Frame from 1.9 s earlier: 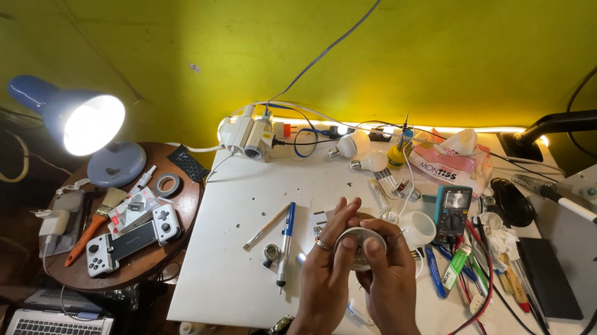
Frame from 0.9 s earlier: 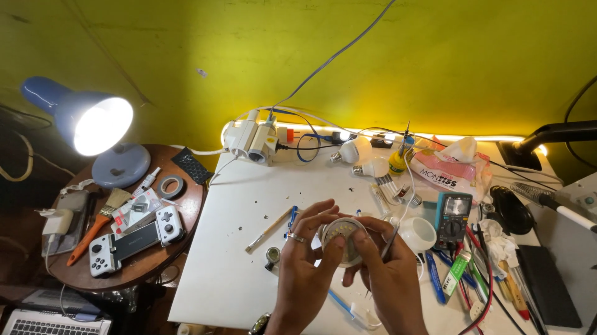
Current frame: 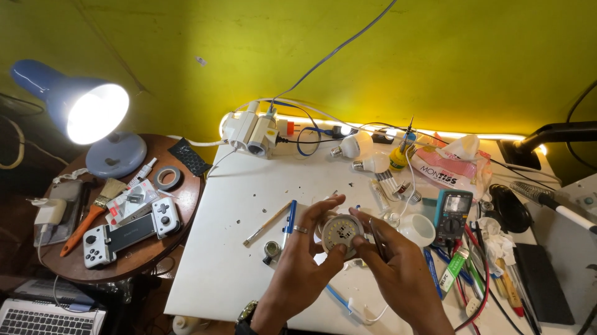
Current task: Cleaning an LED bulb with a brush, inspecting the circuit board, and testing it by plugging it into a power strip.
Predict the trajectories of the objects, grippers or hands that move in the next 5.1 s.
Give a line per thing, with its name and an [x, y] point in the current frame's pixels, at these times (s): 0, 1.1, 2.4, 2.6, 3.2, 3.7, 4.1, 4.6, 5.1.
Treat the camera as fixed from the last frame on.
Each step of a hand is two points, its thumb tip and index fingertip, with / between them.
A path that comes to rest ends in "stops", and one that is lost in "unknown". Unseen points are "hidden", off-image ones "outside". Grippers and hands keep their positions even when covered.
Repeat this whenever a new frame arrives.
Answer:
white LED bulb in plug-in socket adapter: [341, 235] [346, 237] [354, 240] [357, 240] [352, 240] [360, 237] [372, 235] [375, 236] [374, 224]
left hand: [342, 246]/[338, 201] [349, 261]/[340, 217] [388, 252]/[348, 218] [374, 264]/[369, 201] [363, 231]/[361, 233] [367, 230]/[372, 221] [367, 248]/[374, 189] [357, 261]/[370, 191] [365, 247]/[358, 190]
right hand: [356, 239]/[351, 211] [364, 247]/[360, 223] [379, 245]/[365, 210] [375, 240]/[368, 209] [360, 238]/[357, 205] [374, 234]/[373, 200] [380, 259]/[388, 212] [374, 265]/[396, 209] [400, 240]/[388, 198]

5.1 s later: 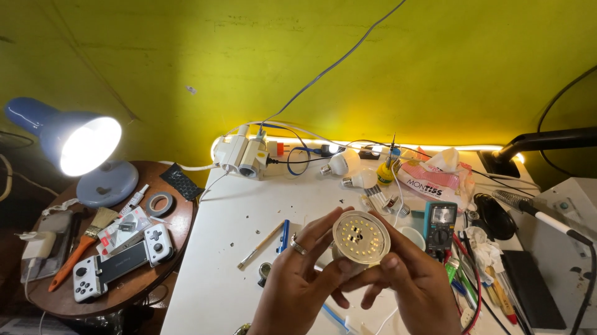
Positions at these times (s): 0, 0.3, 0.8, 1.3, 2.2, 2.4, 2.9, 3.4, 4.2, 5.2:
white LED bulb in plug-in socket adapter: [360, 240] [366, 251] [369, 260] [372, 277] [365, 279] [366, 279] [363, 259] [346, 244] [330, 242] [327, 244]
left hand: [351, 263]/[343, 208] [360, 275]/[346, 230] [372, 290]/[351, 253] [377, 308]/[347, 253] [383, 325]/[366, 306] [382, 322]/[368, 304] [367, 289]/[324, 229] [333, 260]/[348, 231] [327, 241]/[338, 220] [323, 250]/[323, 215]
right hand: [385, 254]/[372, 214] [399, 253]/[369, 223] [407, 261]/[365, 230] [407, 292]/[365, 232] [394, 290]/[357, 247] [393, 281]/[352, 243] [372, 275]/[366, 232] [340, 258]/[348, 222] [334, 245]/[330, 226] [343, 239]/[331, 217]

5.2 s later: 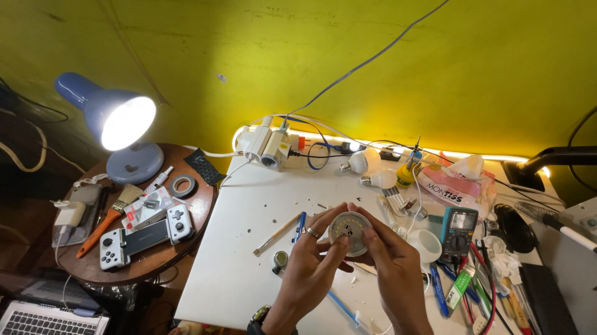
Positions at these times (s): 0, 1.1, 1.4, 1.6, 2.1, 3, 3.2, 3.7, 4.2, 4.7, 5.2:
white LED bulb in plug-in socket adapter: [350, 234] [364, 235] [362, 237] [363, 240] [365, 245] [366, 249] [377, 248] [378, 246] [383, 245] [386, 241] [386, 237]
left hand: [347, 238]/[348, 205] [375, 260]/[361, 218] [374, 262]/[359, 222] [375, 263]/[361, 223] [374, 269]/[366, 228] [384, 291]/[357, 236] [361, 255]/[337, 262] [373, 232]/[383, 223] [369, 234]/[383, 220] [377, 241]/[382, 240] [367, 233]/[366, 227]
right hand: [366, 231]/[355, 209] [368, 256]/[381, 216] [365, 261]/[379, 221] [367, 262]/[379, 221] [367, 268]/[380, 225] [370, 272]/[376, 228] [385, 267]/[389, 229] [384, 258]/[382, 221] [398, 240]/[380, 216] [381, 239]/[374, 226] [372, 247]/[384, 213]

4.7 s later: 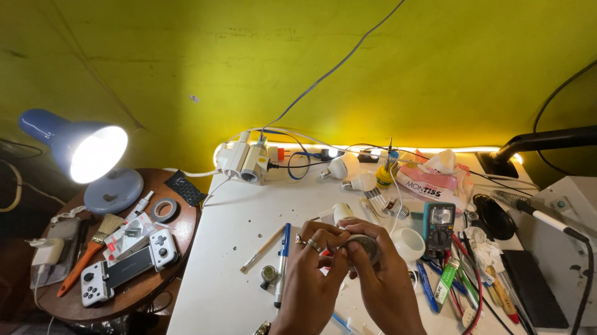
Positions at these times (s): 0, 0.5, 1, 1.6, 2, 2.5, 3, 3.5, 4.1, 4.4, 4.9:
white LED bulb in plug-in socket adapter: [358, 245] [357, 241] [347, 241] [328, 239] [283, 233] [259, 198] [259, 194] [268, 191] [272, 189] stops
left hand: [348, 246]/[353, 244] [339, 239]/[339, 233] [316, 232]/[318, 231] [300, 260]/[300, 232] [253, 225]/[263, 227] [244, 206]/[234, 196] [235, 190]/[235, 192] [244, 185]/[242, 188] [247, 183]/[243, 186] [249, 181]/[244, 183] [252, 183]/[250, 185]
right hand: [354, 243]/[347, 231] [343, 252]/[354, 217] [330, 268]/[350, 213] [318, 250]/[338, 224] [275, 254]/[297, 217] [252, 208]/[272, 187] [259, 215]/[288, 186] [318, 262]/[337, 227] [331, 270]/[349, 236] [330, 273]/[343, 244] [340, 277]/[338, 263]

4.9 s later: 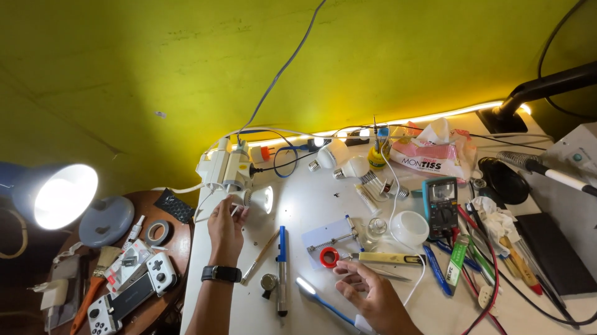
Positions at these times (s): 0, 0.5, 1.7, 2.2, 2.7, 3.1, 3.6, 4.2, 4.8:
white LED bulb in plug-in socket adapter: [258, 198] [249, 207] [248, 202] [254, 200] [251, 201] [255, 199] [261, 194] stops
metal tweezers: [388, 274] [360, 270] [345, 283] [322, 245] [309, 217] [309, 215] [307, 204] stops
left hand: [233, 195]/[232, 197] [225, 206]/[226, 210] [220, 202]/[224, 201] [225, 202]/[228, 202] [224, 201]/[228, 200] [228, 198]/[229, 198] [228, 192]/[231, 194] [225, 194]/[233, 195] [223, 195]/[234, 197]
right hand: [337, 283]/[336, 264] [366, 279]/[361, 262] [352, 281]/[346, 275] [323, 250]/[326, 242] [308, 221]/[315, 218] [309, 218]/[316, 215] [303, 205]/[313, 201] [301, 203]/[323, 198] [297, 202]/[317, 197]

